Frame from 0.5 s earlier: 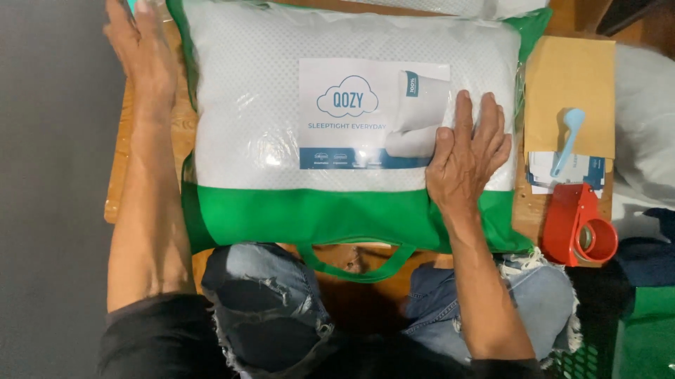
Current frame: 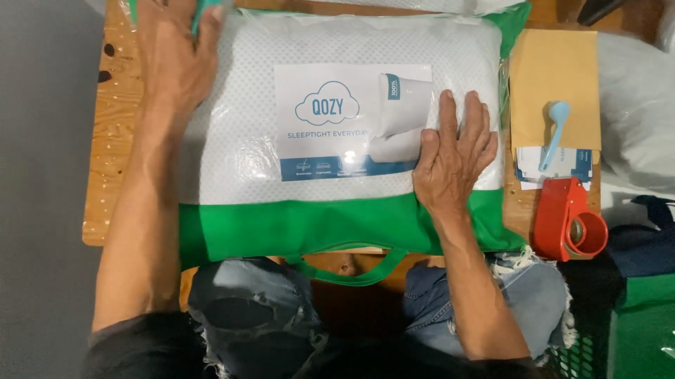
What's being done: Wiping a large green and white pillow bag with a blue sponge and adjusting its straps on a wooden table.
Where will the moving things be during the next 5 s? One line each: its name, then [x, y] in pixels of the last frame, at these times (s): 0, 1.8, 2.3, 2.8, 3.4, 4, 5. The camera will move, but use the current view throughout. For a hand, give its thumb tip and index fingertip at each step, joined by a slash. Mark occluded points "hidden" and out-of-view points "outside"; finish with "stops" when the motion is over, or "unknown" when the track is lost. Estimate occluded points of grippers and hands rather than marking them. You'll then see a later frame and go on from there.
green and white pillow bag: [335, 142] [364, 155] [364, 155] [364, 155] [340, 143] [342, 146] [344, 161]
teal blue sponge: [208, 13] [533, 142] stops
small light blue brush: [557, 123] [567, 114] [564, 119] [500, 217] [415, 272] [425, 257] [396, 321]
left hand: [186, 0]/outside [397, 250]/[381, 186] outside [415, 294]/[412, 276] [393, 252]/[394, 240] [394, 264]/[389, 262] [379, 312]/[384, 293]
right hand: [432, 134]/[446, 96] [547, 120]/[550, 120] [558, 138]/[585, 119] [503, 218]/[506, 199] [424, 266]/[412, 257] [432, 261]/[420, 248] [411, 313]/[396, 301]

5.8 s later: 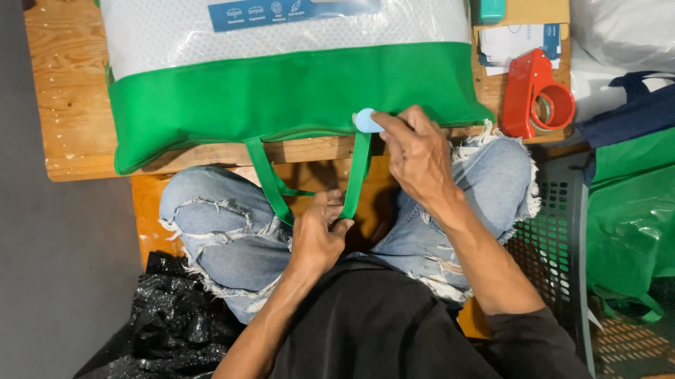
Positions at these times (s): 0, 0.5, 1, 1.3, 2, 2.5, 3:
green and white pillow bag: [293, 51] [292, 55] [292, 55] [290, 59] [289, 65] stops
small light blue brush: [370, 122] [340, 194] [340, 199] [339, 198] [331, 204] [367, 161] [374, 128]
left hand: [354, 219]/[343, 191] [345, 223]/[324, 194] [302, 220]/[301, 235] [311, 228]/[307, 233] [293, 242]/[282, 239] [301, 242]/[292, 239] [302, 243]/[292, 240]
right hand: [382, 137]/[368, 126] [344, 205]/[344, 186] [345, 208]/[343, 193] [341, 209]/[341, 191] [339, 215]/[335, 201] [370, 176]/[368, 162] [388, 141]/[383, 142]

